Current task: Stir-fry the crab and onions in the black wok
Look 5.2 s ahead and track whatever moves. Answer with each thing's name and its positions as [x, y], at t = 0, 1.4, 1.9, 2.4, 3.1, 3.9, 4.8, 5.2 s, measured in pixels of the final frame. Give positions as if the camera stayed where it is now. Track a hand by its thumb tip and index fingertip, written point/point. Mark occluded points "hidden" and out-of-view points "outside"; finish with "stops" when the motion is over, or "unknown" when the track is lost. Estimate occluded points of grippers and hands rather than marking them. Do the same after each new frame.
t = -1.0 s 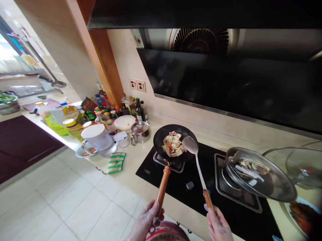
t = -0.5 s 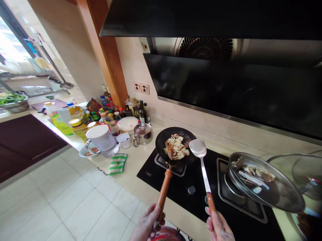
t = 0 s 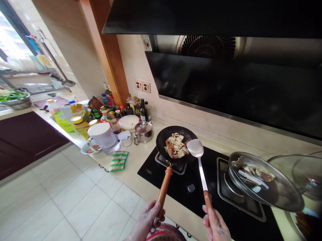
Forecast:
metal spatula with wooden handle: [203, 178] hidden hidden hidden [210, 174] [213, 175] [200, 139] [200, 139]
left hand: [160, 200]/[161, 205] [170, 186]/[168, 191] [173, 181]/[168, 184] [173, 183]/[168, 187] [173, 185]/[167, 188] [171, 192]/[165, 194] [172, 190]/[167, 192] [172, 190]/[166, 192]

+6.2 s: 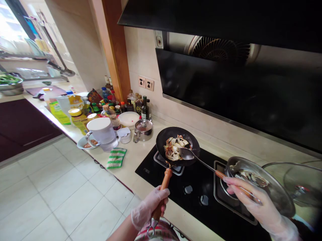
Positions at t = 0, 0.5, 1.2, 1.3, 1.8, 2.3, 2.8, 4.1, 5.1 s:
metal spatula with wooden handle: [210, 168] [211, 162] [208, 160] [207, 159] [208, 159] [209, 163] [208, 157] [213, 173] [204, 165]
right hand: [233, 188]/[226, 180] [222, 182]/[219, 174] [222, 178]/[216, 170] [222, 177]/[217, 170] [223, 177]/[218, 170] [223, 176]/[220, 170] [217, 169]/[216, 164] [240, 198]/[234, 188] [221, 188]/[213, 180]

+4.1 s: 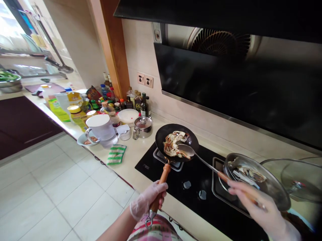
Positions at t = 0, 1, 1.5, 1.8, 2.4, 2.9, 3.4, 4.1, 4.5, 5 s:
metal spatula with wooden handle: [211, 168] [202, 160] [203, 158] [210, 167] [209, 158] [199, 166] [201, 154] [205, 158] [207, 152] [208, 152]
left hand: [169, 184]/[163, 187] [169, 183]/[163, 187] [170, 183]/[163, 187] [170, 183]/[164, 187] [170, 184]/[163, 187] [169, 185]/[163, 187] [170, 184]/[164, 186] [161, 184]/[159, 189] [160, 186]/[158, 193] [161, 186]/[158, 192]
right hand: [237, 192]/[231, 182] [218, 182]/[210, 175] [215, 177]/[208, 170] [235, 189]/[229, 180] [226, 174]/[222, 168] [217, 185]/[212, 177] [214, 170]/[211, 163] [224, 173]/[219, 168] [226, 156]/[221, 154] [231, 155]/[225, 153]

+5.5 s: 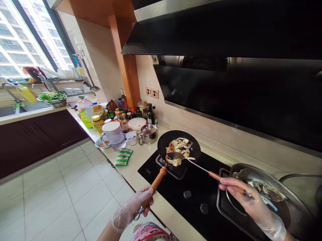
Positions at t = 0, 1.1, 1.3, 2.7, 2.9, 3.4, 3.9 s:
metal spatula with wooden handle: [203, 169] [200, 158] [202, 158] hidden [181, 164] [182, 158] [183, 160]
crab pieces and sliced onions: [179, 149] [177, 148] [177, 148] hidden [169, 146] [168, 146] [171, 147]
right hand: [227, 187]/[221, 182] [214, 172]/[210, 167] [218, 167]/[216, 164] unknown

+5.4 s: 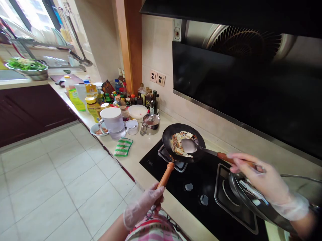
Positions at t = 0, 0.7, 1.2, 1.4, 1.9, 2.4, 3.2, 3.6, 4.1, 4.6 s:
metal spatula with wooden handle: [213, 153] [184, 149] [172, 149] [175, 151] [183, 154] [186, 151] [181, 153] [177, 157] [192, 152] [191, 146]
crab pieces and sliced onions: [182, 143] [170, 137] [173, 135] [174, 135] [178, 135] [178, 137] [176, 140] [176, 139] [180, 142] [180, 143]
left hand: [166, 185]/[164, 190] [170, 193]/[166, 197] [169, 192]/[165, 196] [167, 191]/[164, 195] [166, 189]/[164, 192] [166, 188]/[163, 193] [164, 187]/[161, 191] [163, 191]/[161, 193] [166, 190]/[163, 190] [166, 190]/[162, 191]
right hand: [234, 158]/[231, 154] [199, 134]/[200, 144] [175, 150]/[178, 153] [180, 157]/[182, 158] [191, 165]/[191, 164] [190, 168]/[185, 164] [184, 174]/[178, 167] [180, 181]/[173, 172] [199, 167]/[196, 162] [200, 151]/[199, 150]

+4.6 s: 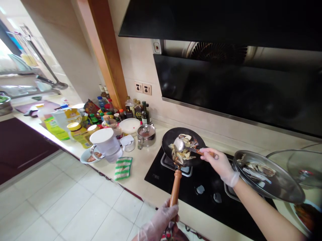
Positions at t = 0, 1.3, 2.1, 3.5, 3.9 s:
metal spatula with wooden handle: [194, 150] [212, 146] [204, 144] [205, 141] [213, 137]
left hand: [180, 202]/[176, 203] [179, 203]/[176, 204] [178, 202]/[178, 205] [168, 198]/[167, 203] [169, 197]/[168, 202]
right hand: [203, 152]/[202, 151] [230, 154]/[228, 153] [214, 153]/[211, 151] [221, 138]/[221, 137] [228, 133]/[228, 132]

